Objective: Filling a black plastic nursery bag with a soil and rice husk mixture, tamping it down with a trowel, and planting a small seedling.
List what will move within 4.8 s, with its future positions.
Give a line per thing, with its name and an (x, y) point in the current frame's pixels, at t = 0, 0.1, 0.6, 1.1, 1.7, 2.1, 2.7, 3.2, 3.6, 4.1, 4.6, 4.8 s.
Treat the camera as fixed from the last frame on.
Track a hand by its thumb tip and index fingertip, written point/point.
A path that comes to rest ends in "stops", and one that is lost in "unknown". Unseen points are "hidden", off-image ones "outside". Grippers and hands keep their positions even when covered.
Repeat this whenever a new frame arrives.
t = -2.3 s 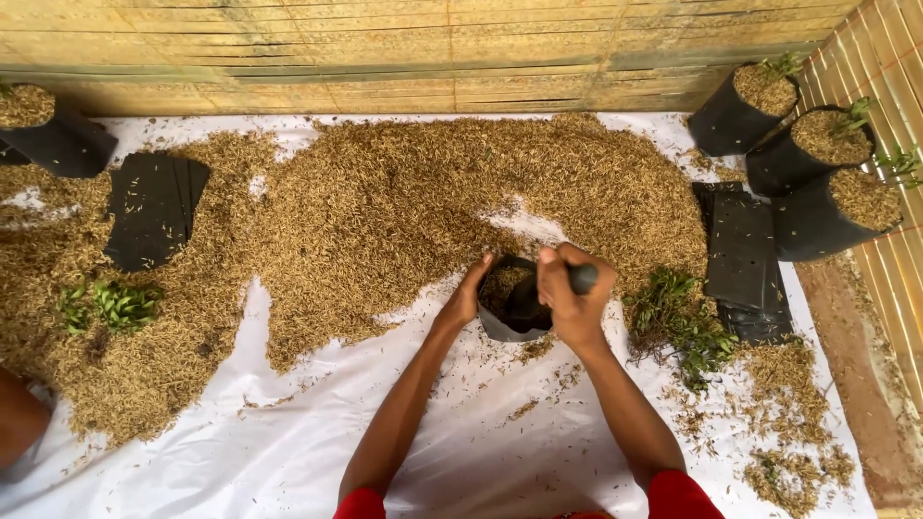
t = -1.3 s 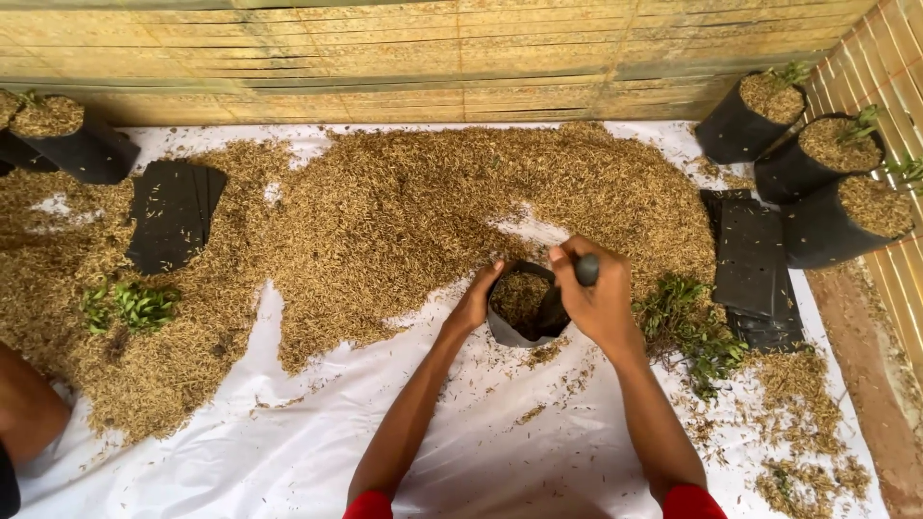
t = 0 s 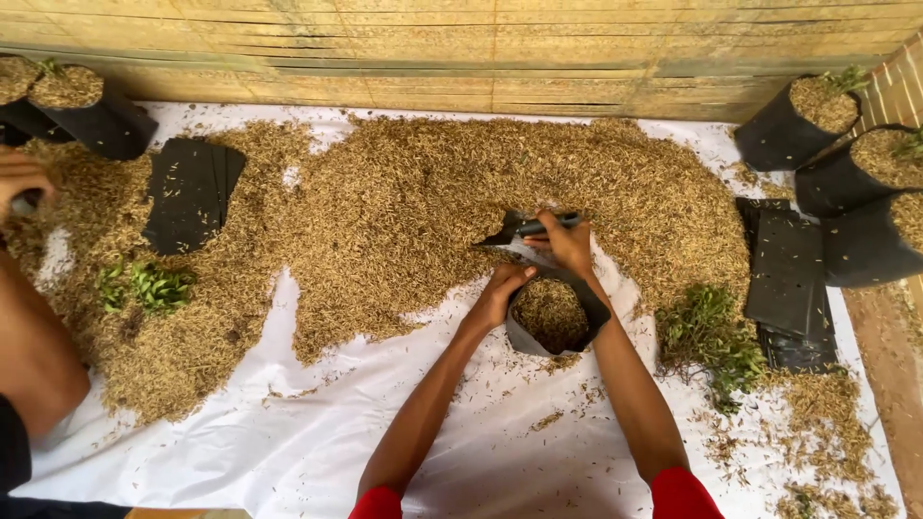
black garden trowel: (522, 231) (521, 227) (540, 222) (620, 284) (614, 324) (624, 325) (636, 329) (650, 329) (645, 322) (650, 329) (673, 343) (667, 339)
left hand: (532, 274)/(539, 289) (532, 265)/(541, 279) stops
right hand: (535, 207)/(541, 220) (533, 205)/(537, 217) (575, 209)/(572, 220) (680, 275)/(666, 285) (671, 317)/(657, 324) (680, 319)/(667, 323) (692, 324)/(676, 329) (706, 325)/(687, 327) (705, 320)/(686, 325) (705, 330)/(695, 327) (730, 345)/(721, 341) (727, 344)/(720, 339)

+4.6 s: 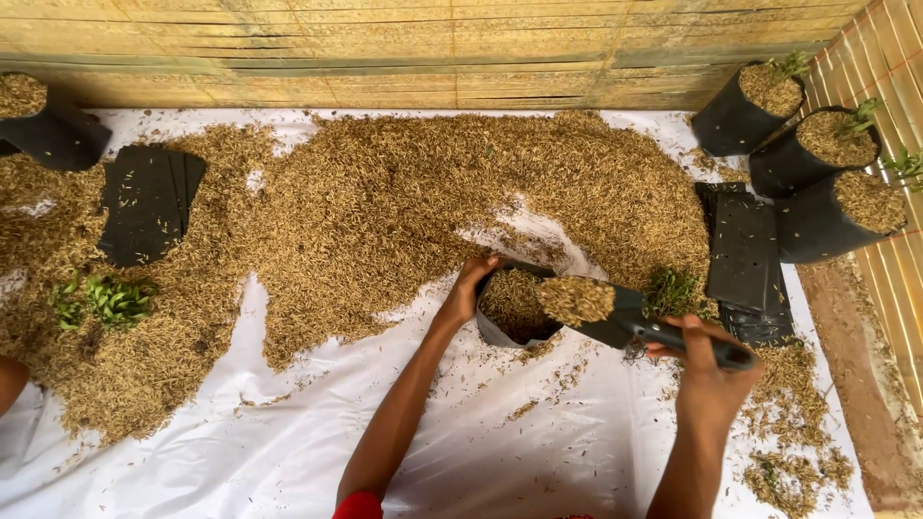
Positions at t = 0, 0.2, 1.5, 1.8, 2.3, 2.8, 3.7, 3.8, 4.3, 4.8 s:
black garden trowel: (635, 321) (630, 318) (655, 328) (670, 292) (468, 231) (542, 224) (607, 265) (576, 282) (560, 288) (563, 284)
left hand: (494, 271)/(505, 263) (490, 265)/(505, 266) (491, 260)/(499, 273) (497, 257)/(500, 265) (502, 263)/(504, 274) (501, 262)/(489, 286) (493, 263)/(496, 279) (498, 260)/(491, 280) (494, 263)/(503, 275) (500, 261)/(502, 264)
right hand: (687, 319)/(679, 316) (685, 318)/(678, 314) (723, 315)/(706, 330) (729, 280)/(709, 292) (478, 204)/(485, 211) (580, 200)/(584, 206) (644, 235)/(640, 244) (598, 256)/(603, 268) (569, 260)/(576, 300) (583, 245)/(581, 272)

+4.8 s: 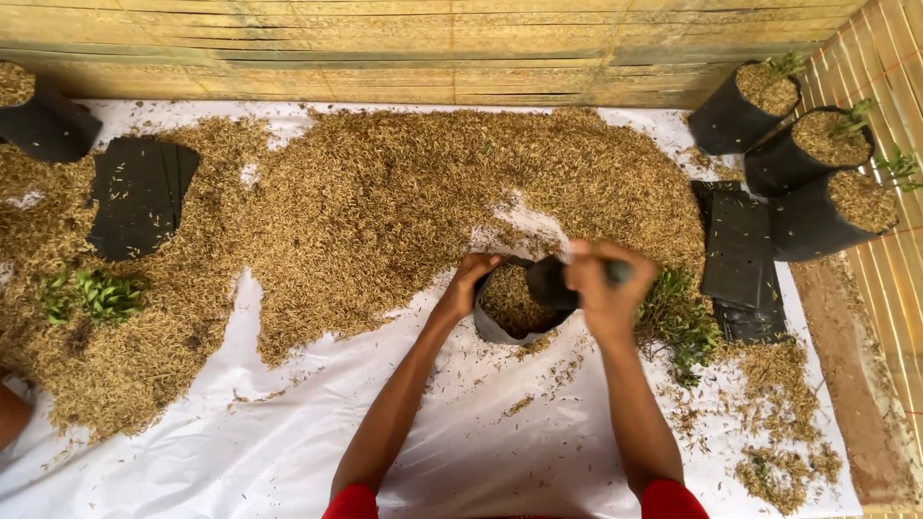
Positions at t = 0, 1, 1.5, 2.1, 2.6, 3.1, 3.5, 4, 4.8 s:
black garden trowel: (560, 281) (524, 265) (516, 264) (506, 283) (510, 294) (521, 298) (537, 302) (555, 298) (546, 266)
left hand: (496, 258)/(499, 261) (496, 260)/(502, 271) (484, 256)/(496, 267) (492, 257)/(504, 263) (492, 255)/(502, 277) (493, 255)/(506, 272) (498, 258)/(515, 271) (502, 259)/(516, 272) (503, 255)/(503, 278)
right hand: (579, 242)/(577, 269) (531, 215)/(534, 260) (488, 230)/(508, 275) (492, 240)/(512, 286) (479, 260)/(501, 302) (506, 249)/(520, 291) (522, 262)/(529, 299) (552, 262)/(560, 304) (521, 230)/(534, 272)

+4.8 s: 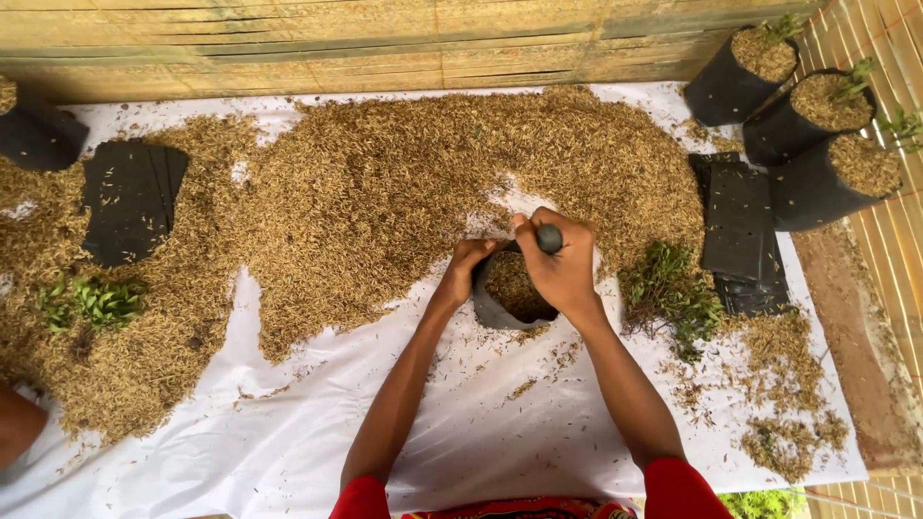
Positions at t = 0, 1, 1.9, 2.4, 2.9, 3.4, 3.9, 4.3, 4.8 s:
black garden trowel: (545, 252) (521, 247) (537, 284) (689, 373) (664, 392) stops
left hand: (502, 242)/(504, 265) (497, 245)/(504, 264) (484, 238)/(495, 250) (485, 241)/(480, 253) (492, 255)/(493, 243) (504, 226)/(497, 235) (669, 359)/(682, 358) (671, 319)/(675, 315) (671, 314)/(673, 310)
right hand: (519, 215)/(534, 258) (524, 194)/(530, 234) (547, 261)/(546, 296) (774, 369)/(757, 387) (742, 414)/(730, 412) (700, 339)/(706, 320) (686, 327)/(688, 320) (695, 328)/(692, 322) (722, 316)/(713, 313)

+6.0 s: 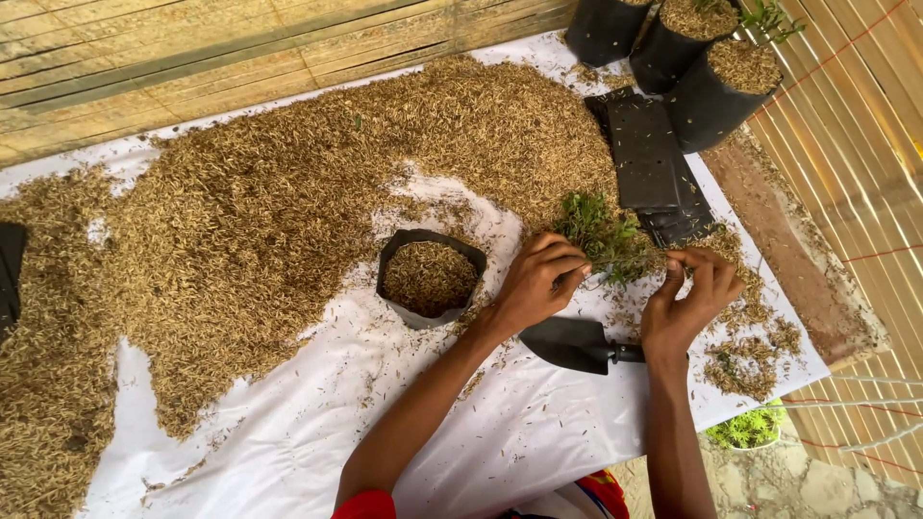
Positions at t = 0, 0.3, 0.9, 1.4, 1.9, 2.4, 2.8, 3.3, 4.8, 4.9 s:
bunch of green seedlings: (603, 236) (603, 236) (593, 237) (594, 243) (596, 251) (598, 244) (596, 246) (601, 238) (720, 239) (721, 244)
left hand: (583, 266)/(586, 267) (581, 263)/(585, 261) (564, 251)/(575, 246) (577, 266)/(591, 274) (578, 268)/(586, 272) (580, 264)/(587, 262) (561, 241)/(573, 235) (562, 240)/(570, 241) (567, 249)/(575, 247) (566, 250)/(573, 248)
right hand: (677, 253)/(667, 254) (669, 260)/(663, 262) (659, 253)/(649, 257) (612, 267)/(593, 273) (643, 259)/(639, 256) (601, 290)/(603, 284) (633, 264)/(631, 258) (549, 281)/(571, 247) (685, 269)/(749, 229) (692, 273)/(770, 227)

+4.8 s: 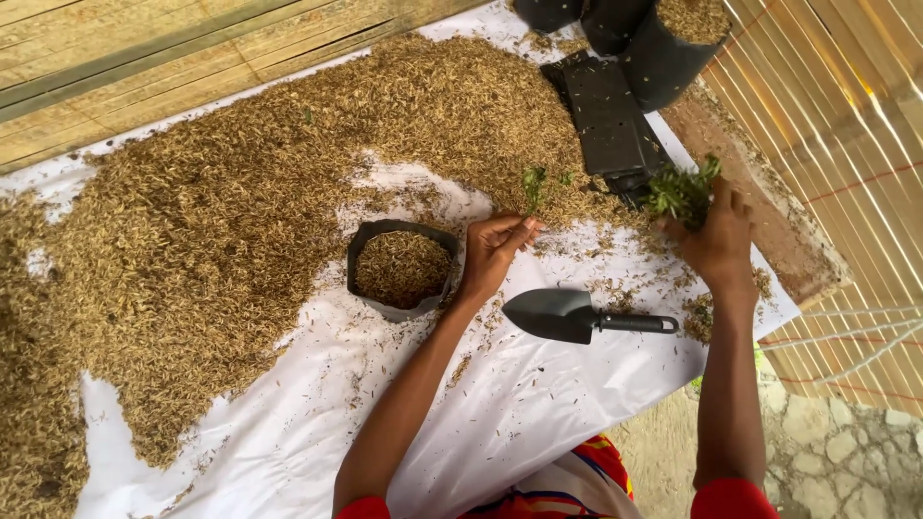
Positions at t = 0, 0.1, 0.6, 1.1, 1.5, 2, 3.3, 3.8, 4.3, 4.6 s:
bunch of green seedlings: (682, 195) (684, 200) (687, 206) (687, 206) (687, 206) (687, 206) (688, 206) (703, 197) (729, 210) (729, 210)
single small seedling: (534, 195) (534, 193) (562, 206) (659, 282) (676, 301) (609, 360) (451, 316) stops
left hand: (534, 226)/(541, 223) (533, 227)/(539, 224) (556, 247)/(562, 241) (623, 300)/(625, 286) (629, 322)/(625, 321) (574, 373)/(574, 367) (440, 347)/(451, 354) (439, 345)/(449, 348) (439, 343)/(443, 337) (444, 345)/(453, 351)
right hand: (652, 229)/(709, 181) (659, 233)/(728, 177) (692, 280)/(729, 260) (619, 291)/(673, 263) (555, 224)/(597, 192) (561, 276)/(607, 238) (678, 234)/(726, 193) (714, 228)/(726, 180) (668, 274)/(692, 237) (650, 249)/(699, 222)

